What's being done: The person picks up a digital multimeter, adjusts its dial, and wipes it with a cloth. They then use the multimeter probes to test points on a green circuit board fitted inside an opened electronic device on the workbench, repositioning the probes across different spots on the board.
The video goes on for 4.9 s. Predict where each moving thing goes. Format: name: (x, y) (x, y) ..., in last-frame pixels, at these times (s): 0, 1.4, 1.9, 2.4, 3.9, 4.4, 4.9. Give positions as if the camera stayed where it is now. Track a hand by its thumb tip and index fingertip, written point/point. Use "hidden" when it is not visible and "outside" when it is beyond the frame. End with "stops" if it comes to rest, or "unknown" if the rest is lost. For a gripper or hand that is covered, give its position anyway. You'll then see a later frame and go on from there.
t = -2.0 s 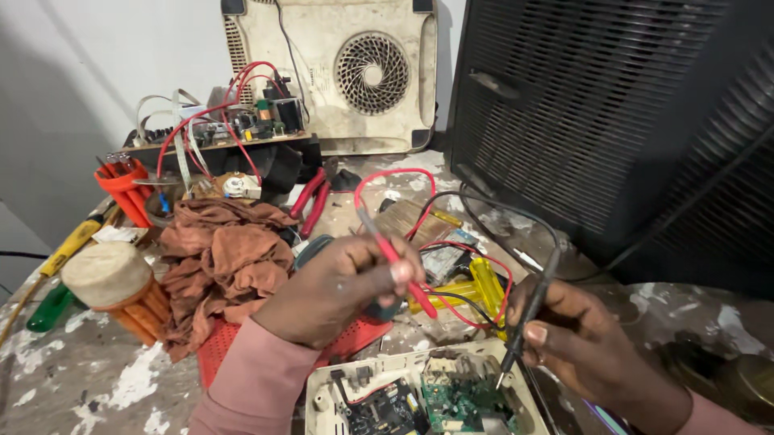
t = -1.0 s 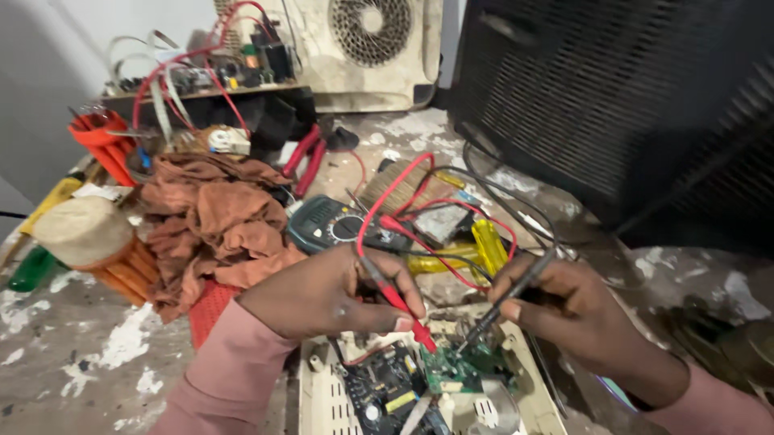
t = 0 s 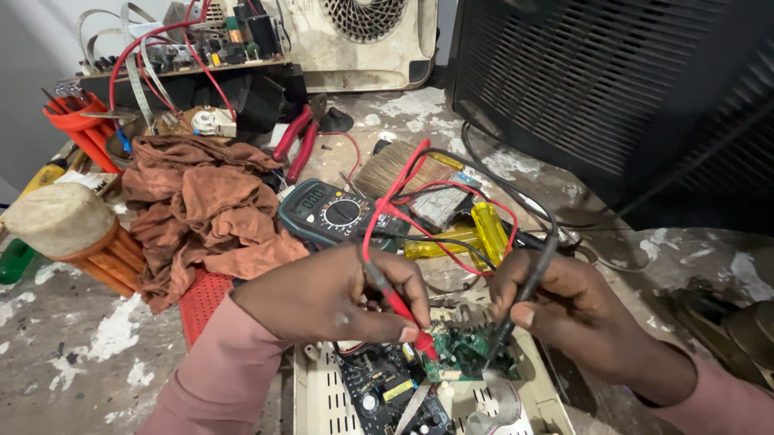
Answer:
red multimeter probe: (400, 308) (415, 314) (424, 305) (402, 278) (406, 314) (408, 306) (401, 279)
black multimeter probe: (522, 298) (527, 273) (522, 301) (489, 286) (528, 251) (570, 226) (570, 247)
green circuit board: (472, 353) (472, 353) (461, 352) (452, 354) (469, 348) (455, 355) (455, 355)
left hand: (412, 340)/(421, 330) (417, 323)/(438, 306) (420, 321)/(437, 308) (420, 300)/(439, 300) (412, 316)/(416, 312) (414, 305)/(415, 304) (408, 282)/(410, 281)
right hand: (515, 312)/(507, 311) (504, 318)/(520, 292) (490, 351)/(514, 310) (460, 345)/(468, 293) (495, 316)/(509, 270) (539, 269)/(549, 252) (584, 228)/(559, 243)

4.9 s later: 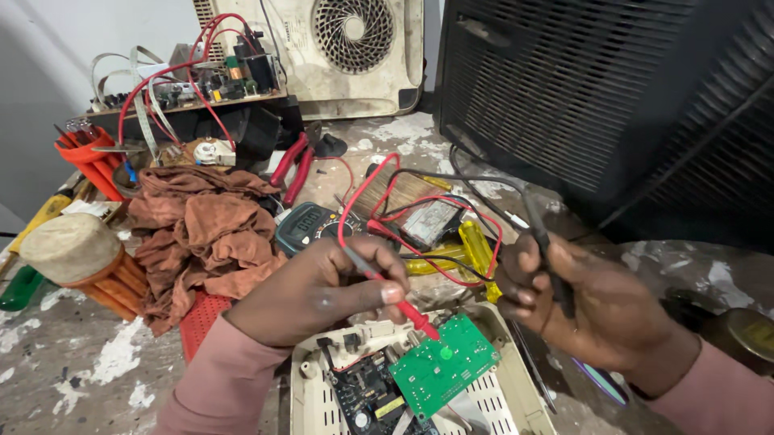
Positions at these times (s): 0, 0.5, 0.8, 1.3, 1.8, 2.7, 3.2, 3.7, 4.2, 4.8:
red multimeter probe: (391, 294) (401, 303) (405, 299) (406, 304) (410, 301) (411, 304) (413, 311) stops
black multimeter probe: (549, 259) (536, 274) (523, 279) (507, 291) stops
left hand: (398, 295)/(400, 295) (406, 320)/(411, 311) (411, 319)/(413, 307) (414, 324)/(417, 309) (417, 321)/(420, 307) (416, 322)/(421, 307) (423, 330)/(426, 316) stops
right hand: (562, 240)/(539, 256) (544, 274)/(529, 280) (515, 287)/(506, 291) (501, 298)/(491, 297) (501, 299)/(490, 298) (498, 301)/(490, 304) stops

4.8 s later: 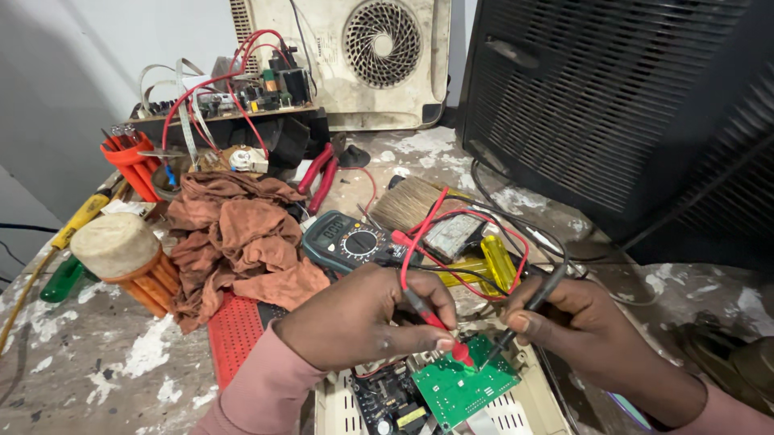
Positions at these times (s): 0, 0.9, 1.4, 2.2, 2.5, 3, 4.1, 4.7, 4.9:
red multimeter probe: (438, 326) (438, 324) (437, 324) (419, 313) (418, 312) (418, 313) (419, 329) stops
left hand: (445, 346)/(447, 332) (445, 345)/(447, 333) (445, 345)/(448, 331) (424, 329)/(424, 312) (422, 328)/(426, 313) (425, 332)/(426, 314) (421, 354)/(426, 326) (424, 353)/(426, 333) (422, 355)/(426, 337)
right hand: (517, 320)/(511, 322) (515, 317)/(509, 318) (514, 317)/(508, 320) (514, 308)/(504, 304) (512, 309)/(504, 307) (510, 313)/(501, 311) (509, 316)/(503, 322) stops

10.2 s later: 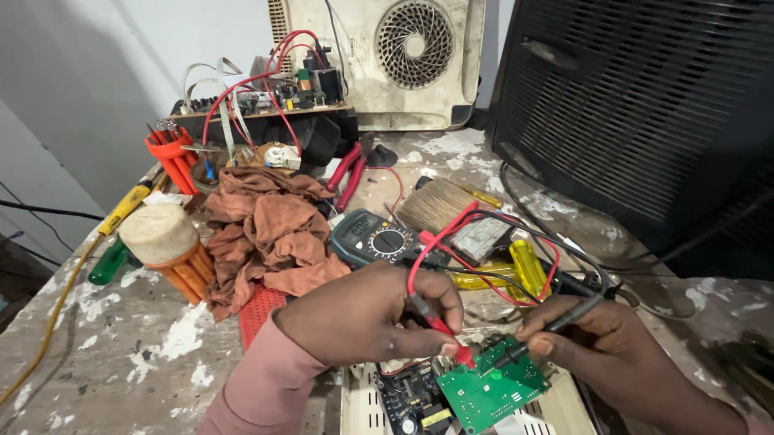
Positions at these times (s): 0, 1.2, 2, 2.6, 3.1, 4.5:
red multimeter probe: (441, 330) (426, 346) stops
black multimeter probe: (548, 331) (543, 350) (536, 353) stops
left hand: (447, 353)/(451, 332) (431, 376)/(435, 357) (431, 372)/(436, 355) (430, 370)/(437, 353) stops
right hand: (537, 343)/(530, 337) (535, 365)/(529, 350) (528, 370)/(516, 352) stops

